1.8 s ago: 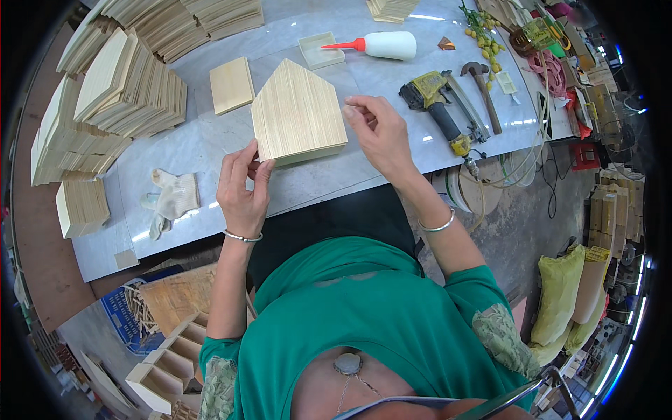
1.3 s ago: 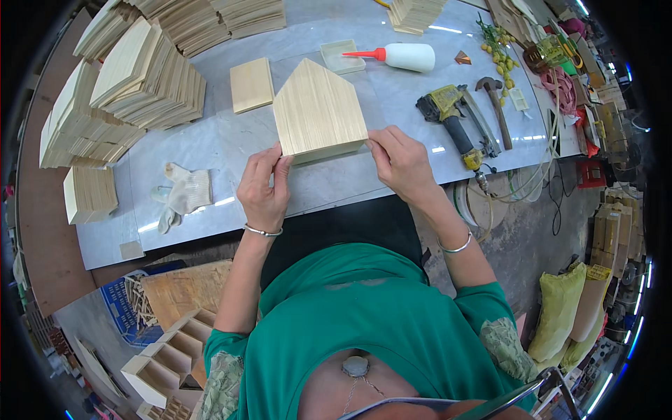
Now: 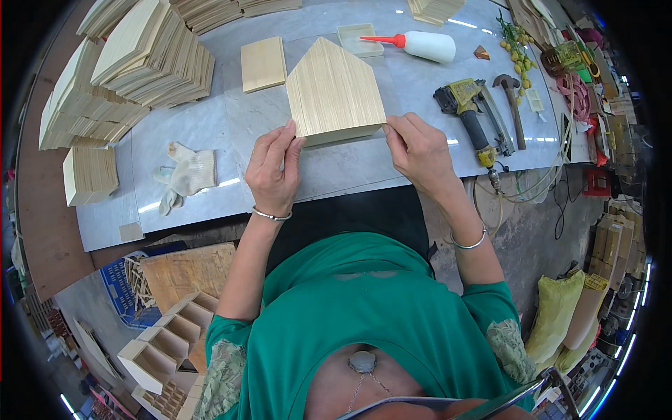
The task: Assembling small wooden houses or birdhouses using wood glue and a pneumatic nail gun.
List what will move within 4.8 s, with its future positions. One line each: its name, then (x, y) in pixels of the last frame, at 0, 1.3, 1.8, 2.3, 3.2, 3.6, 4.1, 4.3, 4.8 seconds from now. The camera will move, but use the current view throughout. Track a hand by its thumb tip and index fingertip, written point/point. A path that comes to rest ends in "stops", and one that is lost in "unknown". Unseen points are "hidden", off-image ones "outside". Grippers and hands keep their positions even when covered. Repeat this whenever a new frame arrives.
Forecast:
small wooden house with pentagonal panel: (334, 94) (334, 94) (332, 95) (336, 95) (336, 92) (332, 92) (329, 90) (329, 90) (321, 85)
yellow pneumatic nail gun: (470, 113) (470, 113) (470, 113) (490, 117) (453, 134) (439, 125) (410, 126) (409, 126) (365, 127)
left hand: (301, 137)/(293, 122) (303, 136)/(301, 121) (299, 135)/(298, 120) (307, 135)/(305, 121) stops
right hand: (390, 130)/(388, 122) (390, 131)/(388, 126) (458, 129)/(468, 103) (484, 135)/(492, 122) (450, 165)/(457, 165) (438, 162)/(446, 162) (415, 167)/(420, 163) (414, 170)/(420, 167) (381, 172)/(382, 155)

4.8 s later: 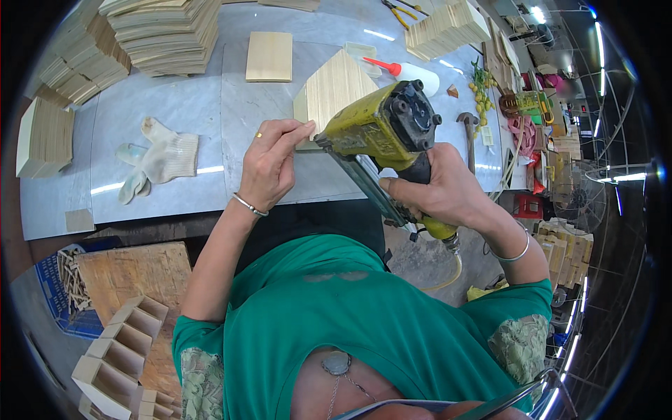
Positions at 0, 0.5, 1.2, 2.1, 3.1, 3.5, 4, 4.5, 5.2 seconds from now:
small wooden house with pentagonal panel: (334, 94) (333, 94) (343, 99) (339, 107) (332, 95) (332, 93) (344, 103) (327, 106) (339, 123)
yellow pneumatic nail gun: (388, 145) (389, 143) (421, 137) (384, 73) (392, 97) (385, 103) (456, 128) (435, 138) (449, 150)
left hand: (288, 146)/(311, 125) (285, 150)/(312, 125) (321, 115)/(312, 92) (324, 124)/(312, 118) (323, 129)/(303, 110) (327, 128)/(302, 112) (316, 121)/(307, 113) (293, 119)/(284, 115) (295, 121)/(295, 101)
right hand: (388, 185)/(386, 170) (389, 184)/(390, 175) (418, 167)/(427, 173) (391, 103)/(390, 80) (402, 124)/(399, 103) (404, 114)/(400, 94) (449, 138)/(456, 133) (419, 147)/(438, 135) (359, 131)/(343, 129)

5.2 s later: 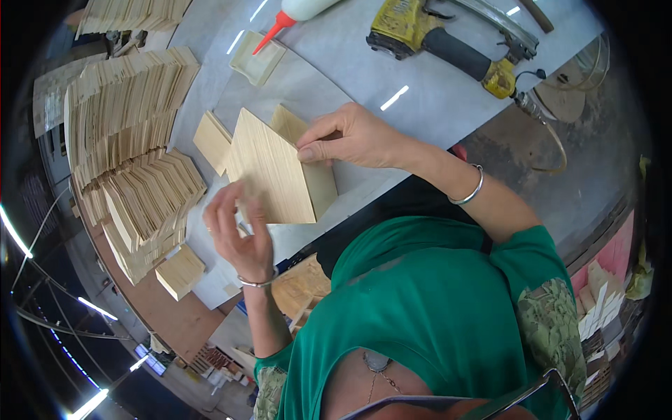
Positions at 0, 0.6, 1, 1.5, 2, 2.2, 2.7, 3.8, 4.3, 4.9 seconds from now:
yellow pneumatic nail gun: (446, 37) (446, 37) (446, 37) (446, 37) (446, 37) (446, 37) (460, 36) (331, 114) (341, 168) (333, 181)
left hand: (254, 197)/(239, 186) (301, 197)/(287, 174) (302, 198)/(287, 173) (301, 196)/(288, 172) (307, 194)/(292, 168) (304, 195)/(287, 170) (311, 184)/(296, 162) (303, 190)/(288, 164) (301, 188)/(283, 165) (308, 192)/(286, 167)
right hand: (300, 155)/(298, 153) (297, 157)/(295, 158) (299, 157)/(295, 155) (298, 154)/(294, 151) (313, 146)/(308, 138) (411, 59)/(412, 22) (455, 55)/(459, 18) (340, 179)/(372, 131) (352, 234)/(358, 191) (349, 239)/(376, 195)

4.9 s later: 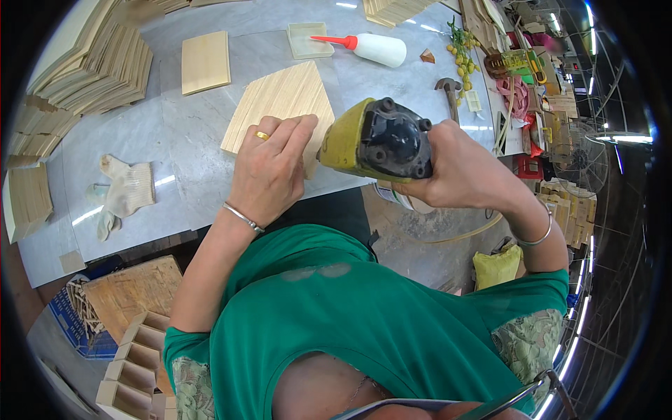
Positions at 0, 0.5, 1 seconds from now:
small wooden house with pentagonal panel: (279, 115) (276, 114) (263, 121)
yellow pneumatic nail gun: (382, 145) (405, 121) (402, 119)
left hand: (292, 154)/(314, 120) (283, 141)/(296, 109) (284, 88)/(273, 74)
right hand: (391, 181)/(407, 164) (405, 137)/(419, 123) (376, 132)/(404, 113)

